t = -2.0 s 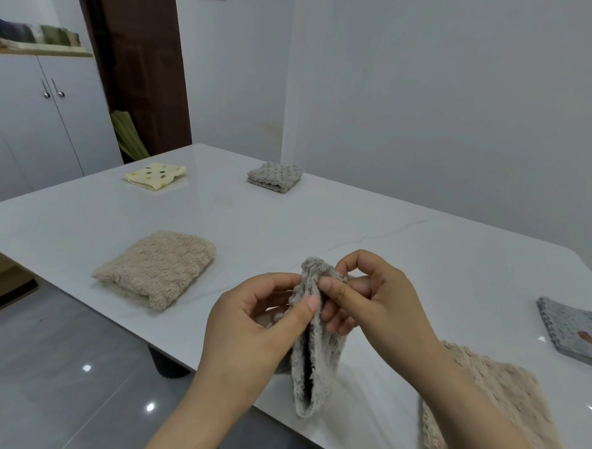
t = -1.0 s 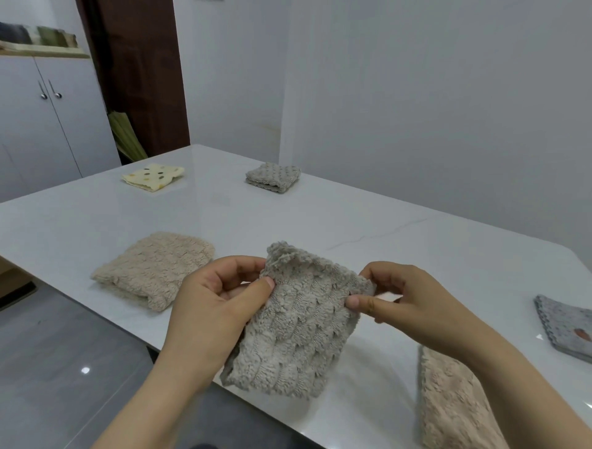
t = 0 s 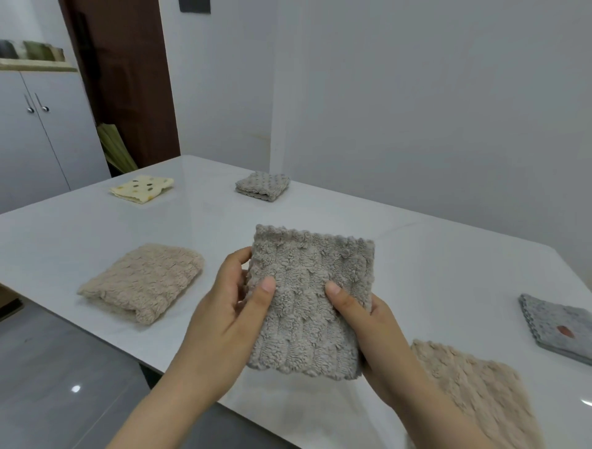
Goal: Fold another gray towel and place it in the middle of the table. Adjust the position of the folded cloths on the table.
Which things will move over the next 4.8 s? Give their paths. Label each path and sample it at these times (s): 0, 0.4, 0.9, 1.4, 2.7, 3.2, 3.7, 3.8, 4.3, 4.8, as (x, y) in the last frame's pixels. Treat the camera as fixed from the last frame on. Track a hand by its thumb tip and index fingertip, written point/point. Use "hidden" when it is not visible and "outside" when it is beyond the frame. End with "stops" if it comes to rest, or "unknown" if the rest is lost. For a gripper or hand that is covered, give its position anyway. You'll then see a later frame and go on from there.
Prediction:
gray textured towel: (310, 302) (316, 305) (365, 291) (412, 260) (419, 230) stops
left hand: (273, 276)/(274, 247) (286, 279)/(271, 238) (342, 277)/(343, 252) (403, 249)/(399, 227) (404, 220)/(395, 210) (401, 243)/(398, 235) (372, 302)/(372, 285) (360, 316)/(363, 299) (281, 314)/(282, 299) (234, 256)/(236, 241)
right hand: (327, 290)/(313, 281) (338, 285)/(331, 290) (388, 290)/(392, 273) (435, 261)/(441, 250) (441, 230)/(452, 231) (447, 252)/(452, 239) (418, 305)/(418, 287) (407, 318)/(408, 298) (324, 318)/(323, 301) (268, 257)/(267, 243)

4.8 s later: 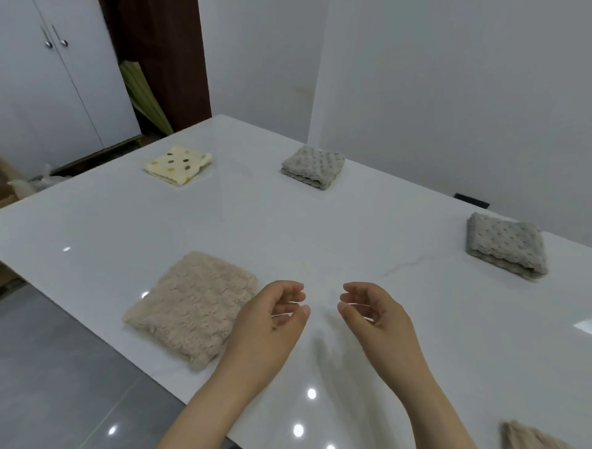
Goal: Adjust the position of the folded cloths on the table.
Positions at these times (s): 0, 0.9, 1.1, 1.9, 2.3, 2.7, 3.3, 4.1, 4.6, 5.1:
beige textured towel: (191, 306) (191, 306) (191, 306) (191, 306) (191, 306) (201, 306) (207, 291) (208, 298) stops
left hand: (305, 306)/(309, 288) (246, 259)/(251, 231) (201, 250)/(212, 224) (92, 241)/(112, 232) (129, 284)/(138, 270) (156, 304)/(159, 290) (171, 286)/(161, 279) (169, 292)/(166, 286) (149, 275)/(155, 266) (78, 251)/(82, 242)
right hand: (344, 304)/(343, 286) (355, 261)/(347, 240) (309, 251)/(307, 233) (187, 305)/(209, 296) (179, 310)/(234, 313) (176, 324)/(220, 323) (208, 303)/(223, 306) (208, 311)/(229, 318) (203, 287)/(216, 283) (126, 260)/(135, 254)

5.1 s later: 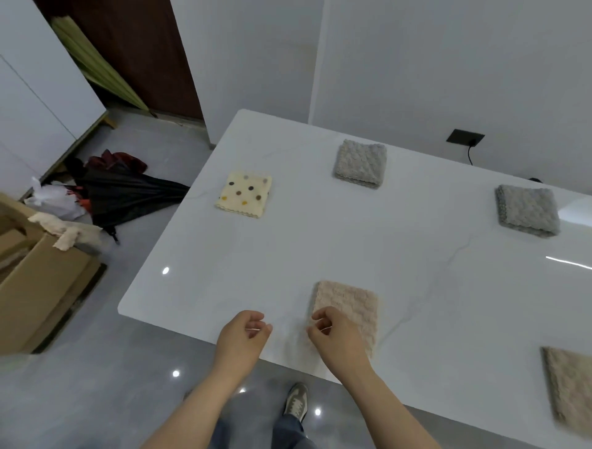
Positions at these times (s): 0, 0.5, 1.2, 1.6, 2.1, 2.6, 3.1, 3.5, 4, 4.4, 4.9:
cream polka-dot cloth: (244, 194) (244, 194) (244, 194) (244, 194) (244, 194) (244, 194) (244, 194) (244, 194) (246, 191) (244, 190) (229, 197)
left hand: (268, 325)/(264, 316) (132, 320)/(132, 311) (95, 228)/(99, 222) (126, 187)/(128, 183) (141, 147)/(150, 147) (188, 138)/(196, 141) (230, 151)/(239, 154) (237, 164)/(253, 168) (242, 170)/(242, 171) (244, 170)/(244, 166) (232, 175)/(229, 175)
right hand: (312, 325)/(311, 317) (185, 321)/(189, 314) (160, 239)/(167, 236) (185, 210)/(190, 208) (173, 195)/(182, 196) (200, 193)/(211, 198) (224, 197)/(236, 208) (225, 197)/(234, 210) (229, 193)/(235, 204) (223, 198)/(229, 202) (208, 206)/(213, 211)

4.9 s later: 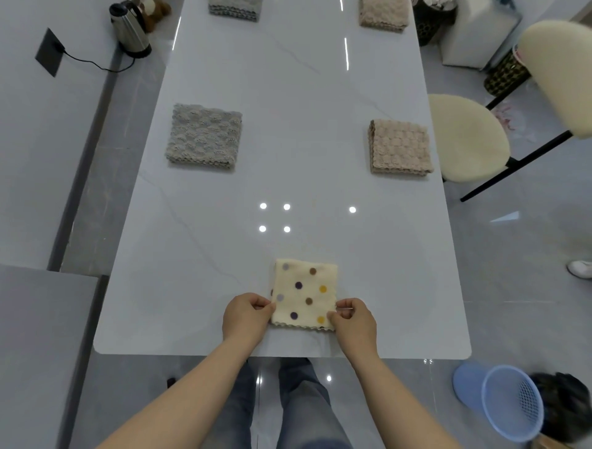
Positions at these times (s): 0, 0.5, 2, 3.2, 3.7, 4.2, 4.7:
left hand: (272, 301)/(273, 306) (274, 302)/(276, 306) (275, 320)/(273, 310) (64, 312)/(74, 304) (89, 225)/(97, 221) (103, 177)/(111, 177) (124, 142)/(131, 144)
right hand: (333, 312)/(336, 303) (337, 311)/(339, 301) (307, 303)/(297, 289) (134, 297)/(139, 284) (156, 238)/(162, 229) (148, 213)/(159, 208) (152, 193)/(162, 192)

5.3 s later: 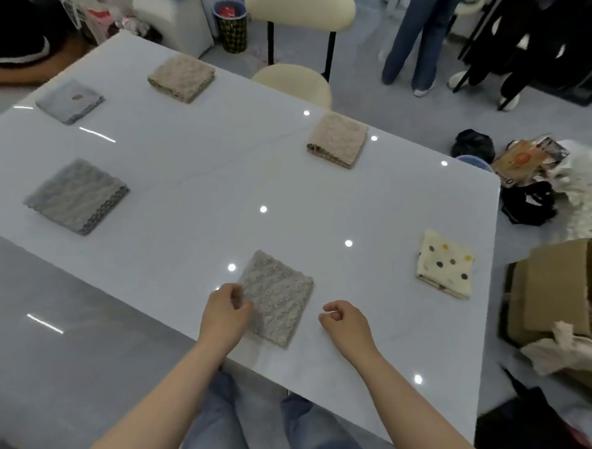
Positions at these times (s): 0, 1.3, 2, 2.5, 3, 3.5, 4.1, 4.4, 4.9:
gray textured towel: (276, 296) (257, 296) stops
left hand: (247, 297)/(241, 284) (228, 296)/(220, 299) (225, 297)/(211, 306) (223, 302)/(213, 306) (221, 299)/(216, 299) (201, 288)/(202, 283) (172, 297)/(175, 293) (141, 290)/(143, 287) (32, 263)/(40, 259)
right hand: (323, 313)/(323, 305) (273, 319)/(278, 309) (272, 325)/(276, 316) (269, 328)/(272, 318) (275, 327)/(290, 313) (247, 307)/(257, 292) (217, 298)/(223, 285) (183, 291)/(191, 279) (84, 271)/(101, 261)

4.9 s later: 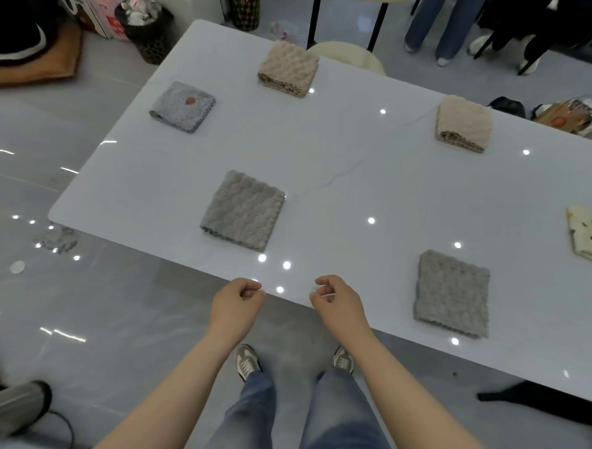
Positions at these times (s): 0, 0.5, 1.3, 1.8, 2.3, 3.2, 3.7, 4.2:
gray textured towel: (243, 210) (243, 210) (246, 210) (249, 215) (257, 227) (255, 234) stops
left hand: (260, 289)/(261, 283) (221, 242)/(223, 240) (220, 206)/(212, 206) (226, 215)/(214, 218) (234, 226)/(226, 227) (231, 235)/(226, 234) (234, 232)/(230, 229) (229, 233)/(224, 230)
right hand: (313, 290)/(315, 278) (280, 255)/(286, 245) (263, 230)/(279, 229) (267, 237)/(271, 239) (275, 248)/(280, 250) (274, 256)/(280, 257) stops

